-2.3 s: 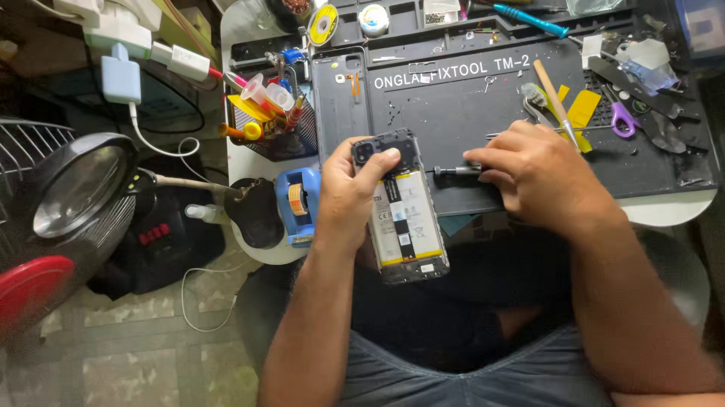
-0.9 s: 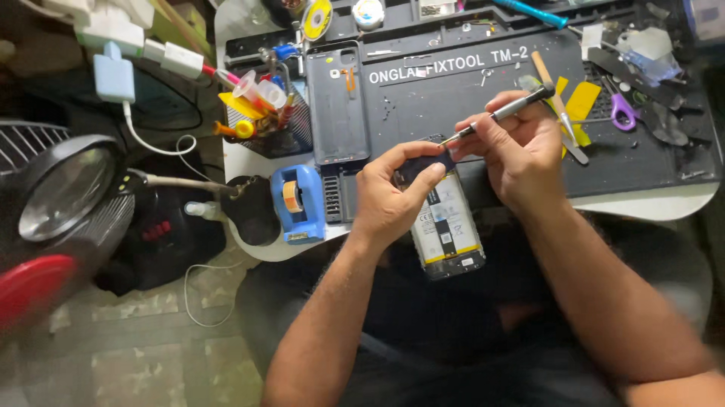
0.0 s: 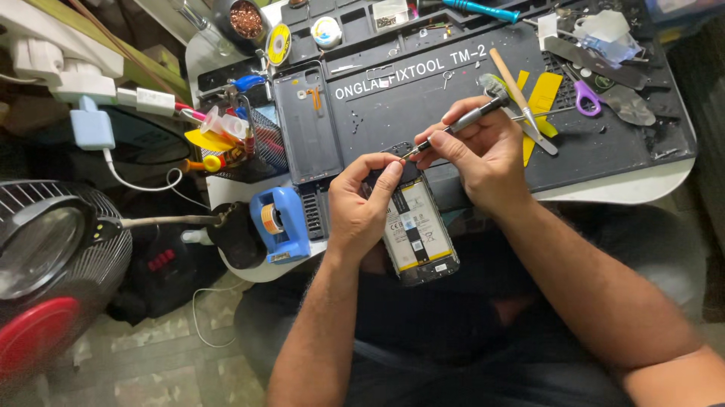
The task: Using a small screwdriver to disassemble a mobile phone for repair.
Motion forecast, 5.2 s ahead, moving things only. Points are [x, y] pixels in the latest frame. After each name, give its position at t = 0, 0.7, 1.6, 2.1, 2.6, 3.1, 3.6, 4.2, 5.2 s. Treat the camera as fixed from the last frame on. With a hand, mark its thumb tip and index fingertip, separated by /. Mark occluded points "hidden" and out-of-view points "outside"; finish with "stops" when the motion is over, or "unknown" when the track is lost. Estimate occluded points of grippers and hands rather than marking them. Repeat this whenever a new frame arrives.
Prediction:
grey and black precision screwdriver: [458, 125] [455, 129] [458, 134] [455, 140] [453, 139] [452, 134] stops
left hand: [400, 163]/[404, 160] [393, 163]/[398, 165] [393, 167]/[398, 170] [393, 170]/[399, 175] stops
right hand: [435, 131]/[447, 122] [430, 140]/[446, 129] [430, 144]/[446, 132] [429, 153]/[442, 143] [422, 156]/[433, 145] [421, 152]/[430, 141] [419, 144]/[423, 141] stops

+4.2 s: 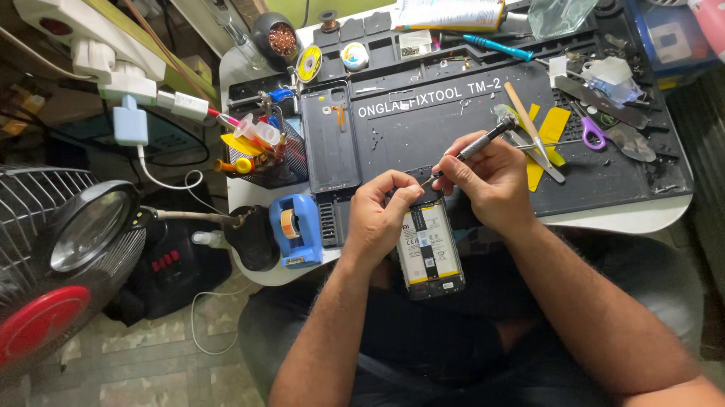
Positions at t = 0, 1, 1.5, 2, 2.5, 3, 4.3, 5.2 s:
grey and black precision screwdriver: [470, 150] [470, 149] [471, 149] [470, 150] [493, 143] [505, 139] [482, 152] [481, 158]
left hand: [418, 186]/[422, 190] [420, 187]/[422, 191] [421, 188]/[424, 192] [422, 188]/[423, 190] [420, 178]/[424, 166] [430, 190]/[426, 167] [425, 200]/[406, 161] [429, 196]/[417, 168]
right hand: [442, 160]/[445, 157] [442, 158]/[444, 156] [441, 158]/[444, 157] [442, 156]/[443, 157] [470, 139]/[466, 145] [479, 139]/[480, 139] [450, 157]/[459, 154] [444, 161]/[466, 138]

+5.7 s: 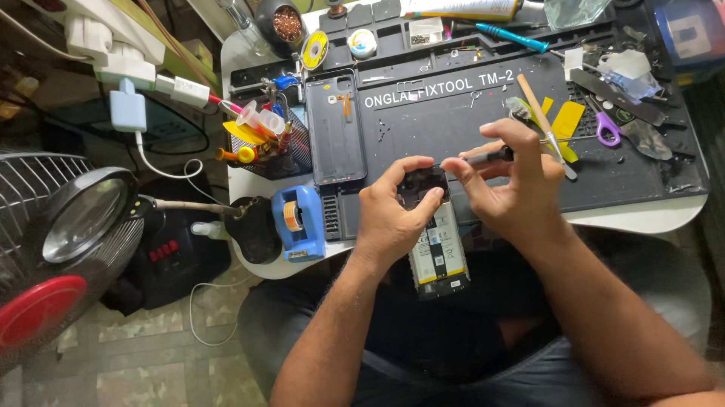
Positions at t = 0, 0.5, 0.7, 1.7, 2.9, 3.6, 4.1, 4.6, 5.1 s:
right hand: [453, 160]/[496, 125] [473, 150]/[482, 135] [470, 166]/[475, 144] [460, 158]/[481, 144] [469, 162]/[481, 144] [463, 162]/[481, 135] [463, 161]/[482, 136] [465, 160]/[478, 136] [466, 164]/[476, 138]

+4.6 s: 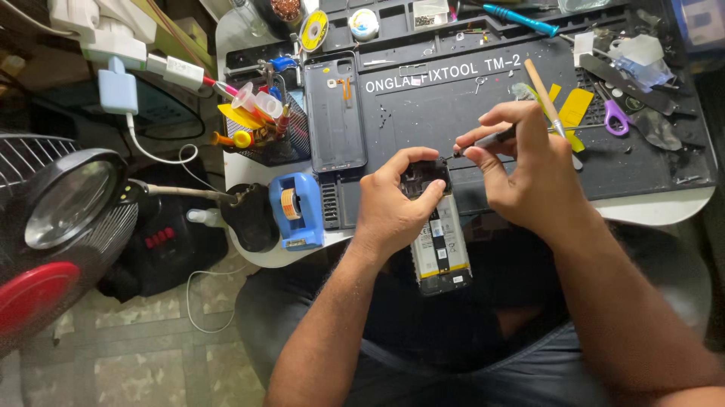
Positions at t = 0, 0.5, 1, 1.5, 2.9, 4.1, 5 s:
opened phone with exposed battery: [436, 227] [435, 227] [436, 227] [435, 227] [434, 214] [430, 202] [439, 200]
grey and black precision screwdriver: [487, 141] [486, 141] [487, 140] [487, 141] [468, 86] [408, 77] [479, 130]
left hand: [440, 182]/[438, 160] [439, 183]/[437, 159] [438, 183]/[438, 161] [437, 182]/[438, 162] [429, 179]/[435, 176] [408, 177]/[419, 161] [411, 161]/[427, 160]
right hand: [473, 147]/[488, 123] [473, 152]/[485, 125] [480, 147]/[494, 124] [472, 148]/[492, 123] [443, 111]/[450, 42] [389, 93]/[402, 21] [449, 132]/[506, 78]

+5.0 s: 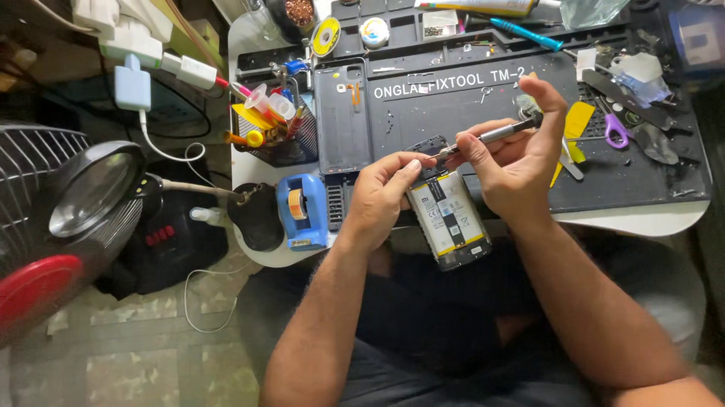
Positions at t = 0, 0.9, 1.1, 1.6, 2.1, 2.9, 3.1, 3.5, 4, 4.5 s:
grey and black precision screwdriver: [488, 137] [488, 147] [487, 148] [492, 150] [468, 160] [439, 127] [435, 130] [429, 128] [420, 135] [419, 134]
left hand: [419, 165]/[435, 165] [419, 160]/[432, 170] [419, 161]/[432, 171] [409, 166]/[434, 157] [430, 201]/[417, 131] [429, 200]/[392, 128] [428, 201]/[393, 131] [427, 201]/[396, 137] [420, 175]/[426, 159] [418, 175]/[427, 163]
right hand: [459, 137]/[516, 88] [450, 151]/[514, 107] [449, 154]/[512, 112] [455, 156]/[517, 114] [426, 166]/[469, 115] [403, 135]/[433, 79] [399, 140]/[427, 83] [413, 139]/[409, 110] [400, 151]/[397, 124] [399, 148]/[392, 120]

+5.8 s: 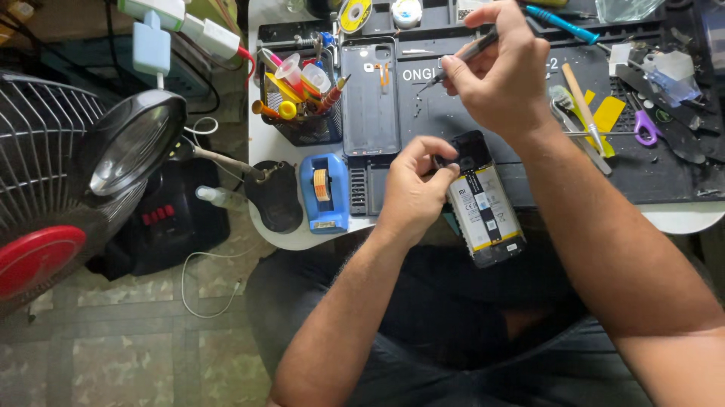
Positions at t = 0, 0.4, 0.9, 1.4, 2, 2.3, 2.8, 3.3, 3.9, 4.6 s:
grey and black precision screwdriver: [464, 55] [501, 73] [521, 121] [544, 126] [563, 126] [584, 144] [567, 144] [545, 133] [533, 121] [531, 122]
left hand: [456, 168]/[447, 149] [447, 163]/[464, 150] [454, 150]/[464, 146] [461, 150]/[466, 151] [458, 158]/[475, 155] [475, 165]/[464, 166] [474, 165]/[458, 168] [472, 164]/[468, 155] [453, 166]/[461, 149] [452, 167]/[438, 167]
right hand: [444, 57]/[463, 25] [475, 66]/[503, 39] [509, 107]/[535, 89] [512, 127]/[554, 91] [524, 134]/[569, 91] [552, 143]/[596, 105] [536, 138]/[572, 107] [526, 146]/[535, 104] [502, 130]/[514, 114] [512, 136]/[516, 99]

